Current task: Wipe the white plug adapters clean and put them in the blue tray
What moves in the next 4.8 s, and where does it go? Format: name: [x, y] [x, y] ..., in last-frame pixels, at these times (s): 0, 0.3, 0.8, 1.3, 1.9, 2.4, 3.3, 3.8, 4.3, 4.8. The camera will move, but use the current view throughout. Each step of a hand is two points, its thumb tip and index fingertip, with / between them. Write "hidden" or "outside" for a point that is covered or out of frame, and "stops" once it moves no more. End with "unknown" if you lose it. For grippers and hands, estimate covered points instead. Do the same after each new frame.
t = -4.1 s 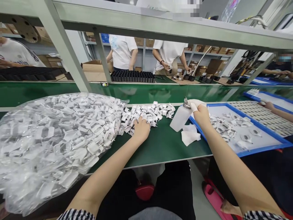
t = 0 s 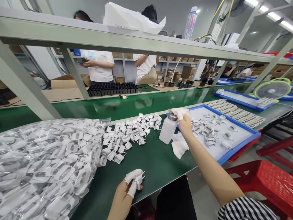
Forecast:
white wiping cloth: [180, 113] [182, 114] [183, 115] [182, 118] [180, 114] [180, 113] [180, 113] [180, 114] [173, 146] [144, 173]
white two-pin plug adapter: [139, 180] [139, 180] [158, 126] hidden hidden hidden hidden hidden [141, 149] [134, 176]
left hand: [138, 178]/[140, 173] [138, 178]/[140, 172] [157, 131]/[160, 129] [178, 122]/[170, 116] [176, 120]/[168, 121] [176, 120]/[168, 121] [176, 120]/[167, 121] [174, 123]/[166, 120] [136, 140]/[141, 138] [133, 170]/[136, 160]
right hand: [176, 110]/[170, 114] [177, 110]/[171, 114] [181, 112]/[172, 112] [181, 116]/[175, 111] [178, 111]/[172, 110] [178, 110]/[172, 110] [175, 111]/[170, 113] [179, 110]/[174, 110] [175, 141]/[168, 136] [139, 182]/[132, 164]

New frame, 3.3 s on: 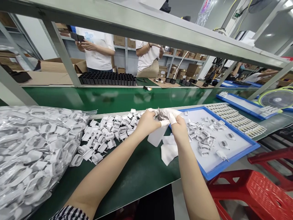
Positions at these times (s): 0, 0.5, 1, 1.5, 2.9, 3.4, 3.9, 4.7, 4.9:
white wiping cloth: [173, 115] [172, 115] [155, 156] [111, 188] outside [111, 217] outside outside [114, 203]
white two-pin plug adapter: hidden hidden [117, 154] [99, 190] [86, 196] [84, 212] outside [98, 208] [99, 205]
left hand: [167, 122]/[156, 122] [164, 125]/[155, 121] [112, 143]/[118, 141] [97, 183]/[107, 167] [77, 194]/[92, 178] [75, 218]/[96, 190] [78, 216]/[91, 210] [96, 196]/[100, 207] [101, 200]/[105, 208]
right hand: [167, 112]/[162, 113] [171, 111]/[166, 110] [158, 150]/[151, 141] [103, 199]/[98, 174] outside/[91, 200] outside/[100, 203] outside/[96, 202] outside/[102, 201] [106, 219]/[110, 189]

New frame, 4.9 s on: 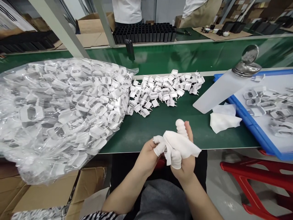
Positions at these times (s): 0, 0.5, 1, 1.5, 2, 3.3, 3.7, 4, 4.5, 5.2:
white wiping cloth: [180, 145] [178, 144] [167, 152] [196, 169] [247, 198] [175, 165] [177, 174] [184, 172] [181, 164] [184, 179]
white two-pin plug adapter: [162, 143] [160, 141] [159, 138] [160, 143] [162, 148] [159, 154] [158, 154] [159, 156] [162, 160] [166, 164]
left hand: [167, 140]/[165, 147] [170, 147]/[169, 142] [163, 140]/[161, 137] [168, 147]/[164, 143] [157, 145]/[158, 138] [157, 149]/[156, 148] [158, 149]/[155, 149] [158, 148]/[156, 150] [153, 160]/[156, 154] [162, 171]/[169, 173]
right hand: [171, 154]/[176, 134] [174, 146]/[171, 124] [163, 156]/[171, 137] unknown

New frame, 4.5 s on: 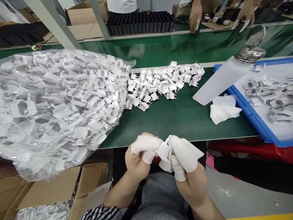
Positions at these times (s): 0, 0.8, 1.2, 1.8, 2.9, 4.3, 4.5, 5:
white wiping cloth: [183, 153] [187, 167] [205, 155] [174, 165] outside [198, 153] [197, 148] [193, 151]
white two-pin plug adapter: [163, 150] [168, 154] [160, 158] [161, 155] hidden hidden hidden hidden
white two-pin plug adapter: hidden hidden hidden hidden [144, 106] [176, 134] [176, 136] [169, 137]
left hand: [154, 151]/[157, 145] [164, 161]/[171, 163] [157, 160]/[168, 159] [160, 146]/[163, 146] [143, 112]/[145, 111] [176, 147]/[171, 124] [176, 146]/[175, 125] [167, 143]/[171, 126]
right hand: [174, 159]/[164, 147] [182, 149]/[178, 160] [203, 151]/[204, 171] [177, 148]/[169, 167] outside [187, 153]/[182, 140] [186, 150]/[183, 140] [178, 151]/[168, 147]

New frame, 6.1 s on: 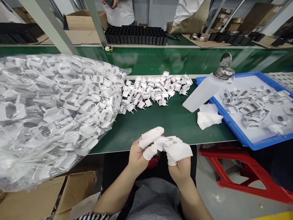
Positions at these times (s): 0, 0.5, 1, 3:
white wiping cloth: [178, 150] [171, 146] [164, 160] [174, 161]
white two-pin plug adapter: [162, 143] [159, 138] [157, 135] [158, 163]
left hand: [156, 148]/[157, 133] [158, 140]/[157, 130] [156, 138]/[154, 128] [150, 168]/[158, 148]
right hand: [167, 148]/[155, 144] [164, 145]/[159, 151] [158, 159]/[155, 144] [164, 166]/[161, 170]

